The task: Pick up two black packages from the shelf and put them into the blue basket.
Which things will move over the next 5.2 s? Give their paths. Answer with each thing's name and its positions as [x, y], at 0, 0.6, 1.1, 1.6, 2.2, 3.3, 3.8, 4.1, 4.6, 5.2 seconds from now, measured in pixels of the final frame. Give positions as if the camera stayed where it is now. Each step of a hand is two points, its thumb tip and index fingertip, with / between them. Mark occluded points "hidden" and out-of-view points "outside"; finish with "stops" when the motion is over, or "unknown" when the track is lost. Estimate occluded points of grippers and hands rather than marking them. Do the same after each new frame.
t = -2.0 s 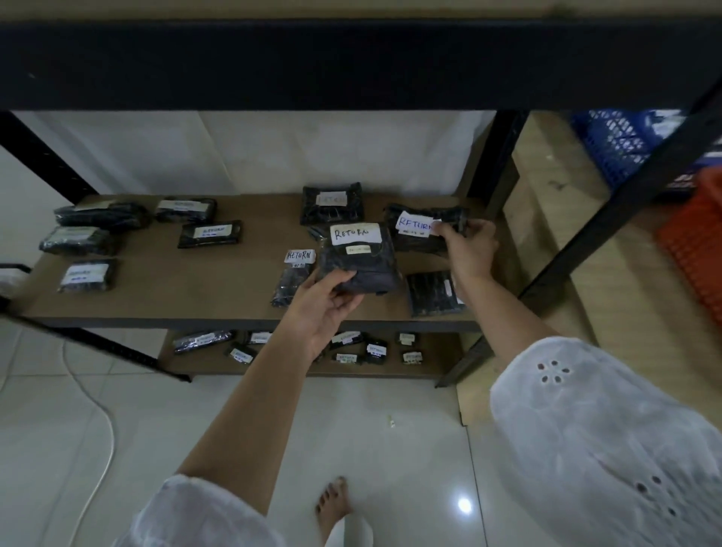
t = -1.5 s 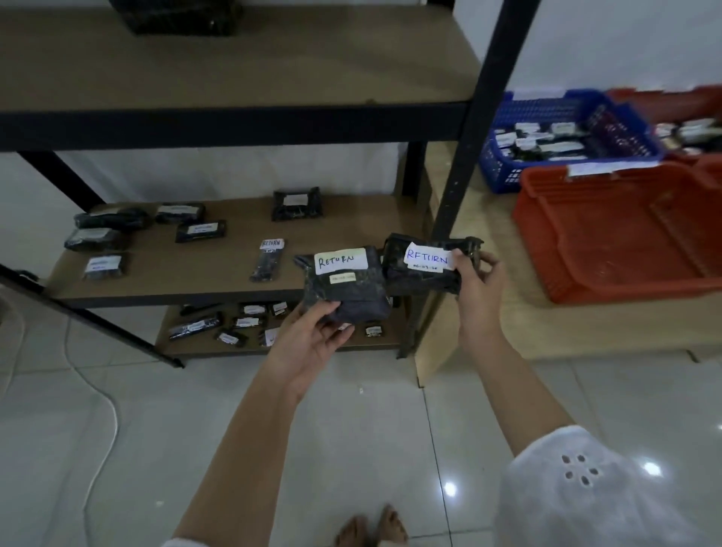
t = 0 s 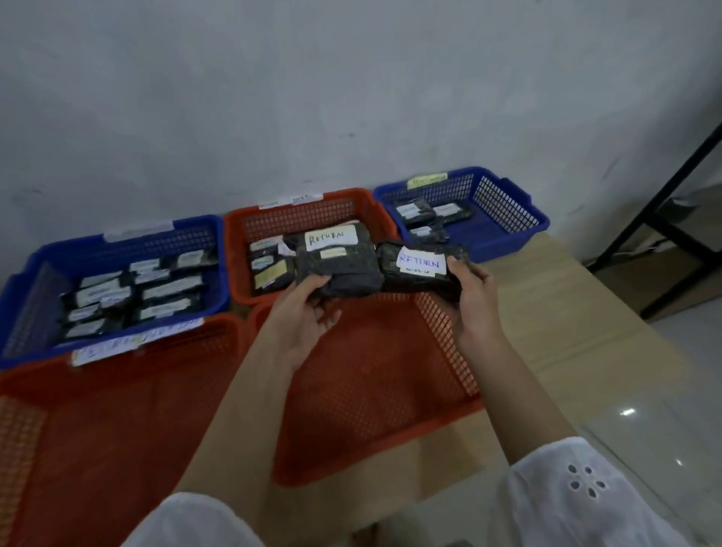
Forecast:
large black package with two labels: [335, 259] [424, 218] [432, 216] [449, 217] [456, 237] [429, 249] [431, 246] [435, 243] [426, 244] [426, 244]
thick black package with blue-lettered label: [421, 268] [474, 214] [455, 231] [467, 226] stops
left hand: [331, 277]/[331, 268] [424, 230]/[421, 226] [432, 226]/[428, 222] [448, 225]/[443, 221] [413, 232]/[395, 223] [416, 257]/[397, 225] [416, 257]/[398, 227] [415, 245]/[396, 226] [397, 233]/[386, 213] [267, 292]/[265, 265]
right hand: [445, 259]/[459, 263] [499, 196]/[506, 196] [477, 211]/[482, 214] [479, 196]/[473, 202] [452, 227]/[452, 227] [432, 246]/[442, 247] [433, 247]/[448, 246] [435, 240]/[453, 241] [435, 226]/[440, 213] [317, 274]/[334, 247]

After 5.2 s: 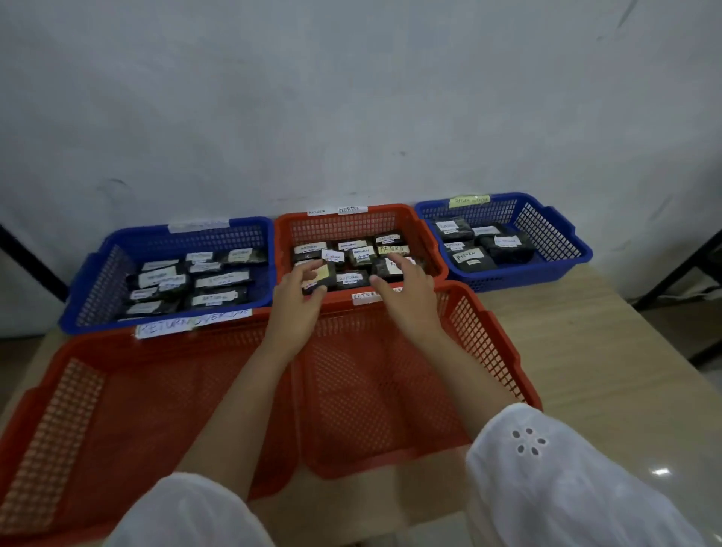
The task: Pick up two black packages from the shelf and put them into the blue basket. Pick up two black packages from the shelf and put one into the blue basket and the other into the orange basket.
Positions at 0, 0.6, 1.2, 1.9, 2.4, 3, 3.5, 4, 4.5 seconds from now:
left hand: [324, 284]/[324, 260] [83, 519]/[86, 486] outside outside outside outside outside outside outside
right hand: [372, 273]/[388, 250] [155, 468]/[185, 412] outside outside outside outside outside outside outside

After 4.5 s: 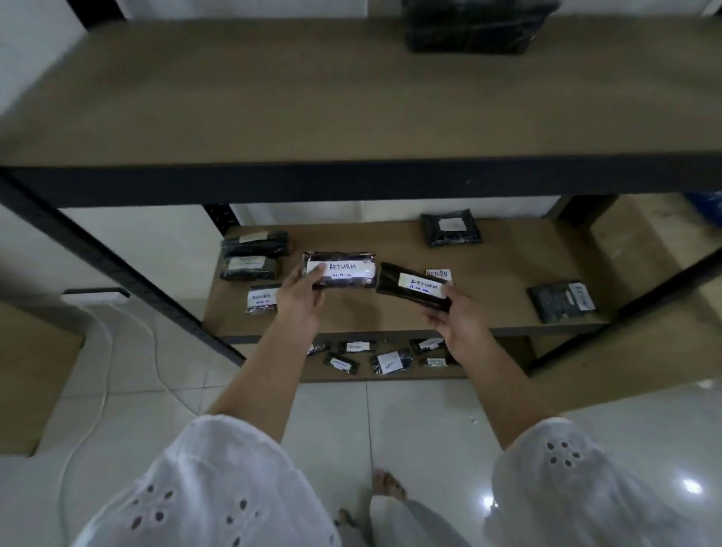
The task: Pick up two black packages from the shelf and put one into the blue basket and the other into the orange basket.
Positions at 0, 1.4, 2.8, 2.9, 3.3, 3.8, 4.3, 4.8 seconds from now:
slim black package with pale label: [415, 286] outside outside outside outside outside outside outside
shiny black package with long white label: [340, 270] outside outside outside outside outside outside outside
left hand: [328, 264]/[309, 261] outside outside outside outside outside outside outside
right hand: [442, 286]/[433, 291] outside outside outside outside outside outside outside

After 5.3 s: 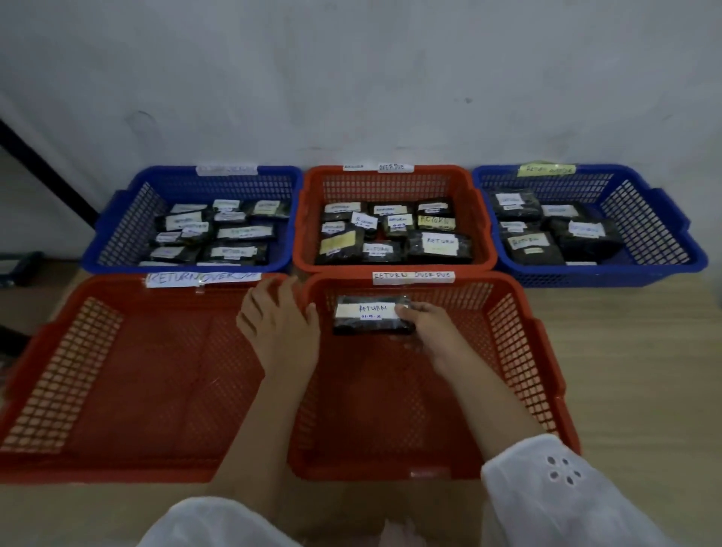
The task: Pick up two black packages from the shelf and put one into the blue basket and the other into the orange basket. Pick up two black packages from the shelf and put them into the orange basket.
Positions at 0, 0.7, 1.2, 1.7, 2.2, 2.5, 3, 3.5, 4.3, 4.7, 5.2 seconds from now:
shiny black package with long white label: [372, 315] [358, 324] [364, 327] stops
left hand: [310, 302]/[289, 279] [311, 315]/[297, 291] [214, 434]/[223, 385] outside outside outside outside outside outside outside outside
right hand: [394, 309]/[396, 308] [377, 311]/[393, 316] [260, 404]/[307, 344] outside outside outside outside outside outside outside outside

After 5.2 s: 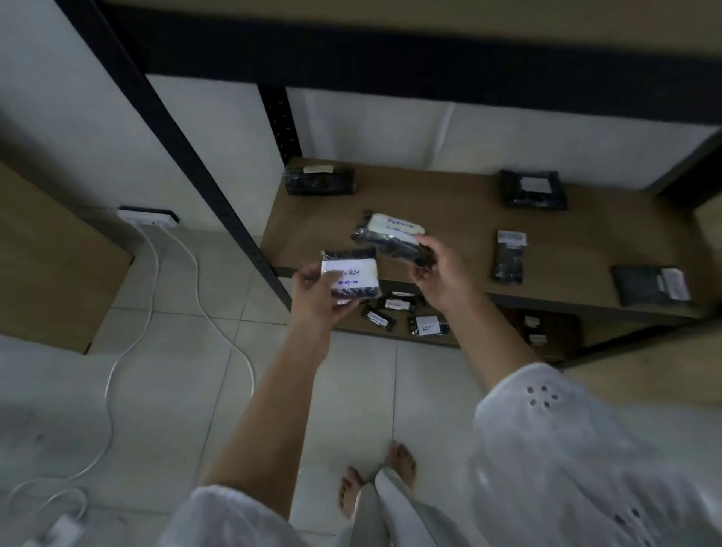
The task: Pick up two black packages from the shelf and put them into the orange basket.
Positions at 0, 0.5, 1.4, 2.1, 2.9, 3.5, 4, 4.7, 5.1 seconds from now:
small black package with wide white label: [351, 275] [634, 375] outside outside outside outside outside outside outside
black package with cream label: [394, 238] outside outside outside outside outside outside stops
left hand: [339, 274]/[327, 270] [624, 377]/[593, 356] outside outside outside outside outside outside outside
right hand: [411, 241]/[409, 245] outside outside outside outside outside outside outside outside

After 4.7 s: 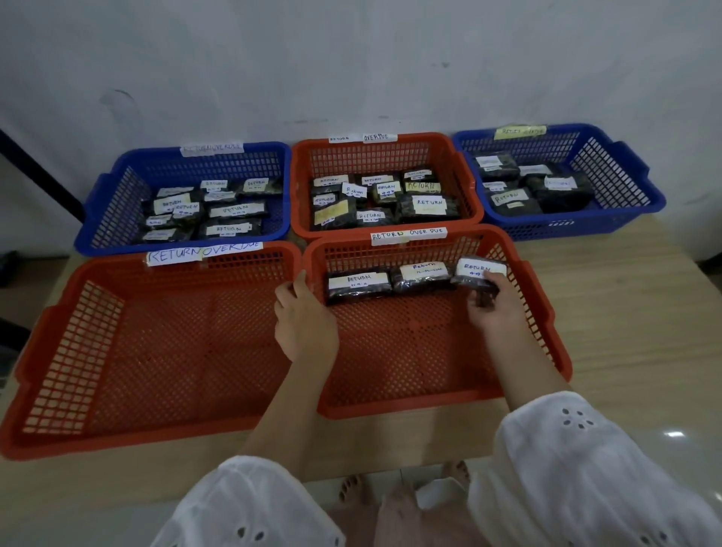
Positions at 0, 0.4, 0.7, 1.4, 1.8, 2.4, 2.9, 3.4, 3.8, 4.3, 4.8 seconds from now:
right hand: [479, 274]/[483, 275] [476, 276]/[478, 273] [474, 263]/[476, 267] [494, 266]/[489, 273] [462, 270]/[480, 270] [460, 274]/[480, 276] [453, 269]/[461, 269] [451, 267]/[456, 271] [457, 260]/[459, 271] [468, 272]/[472, 267] [477, 279]/[479, 274]

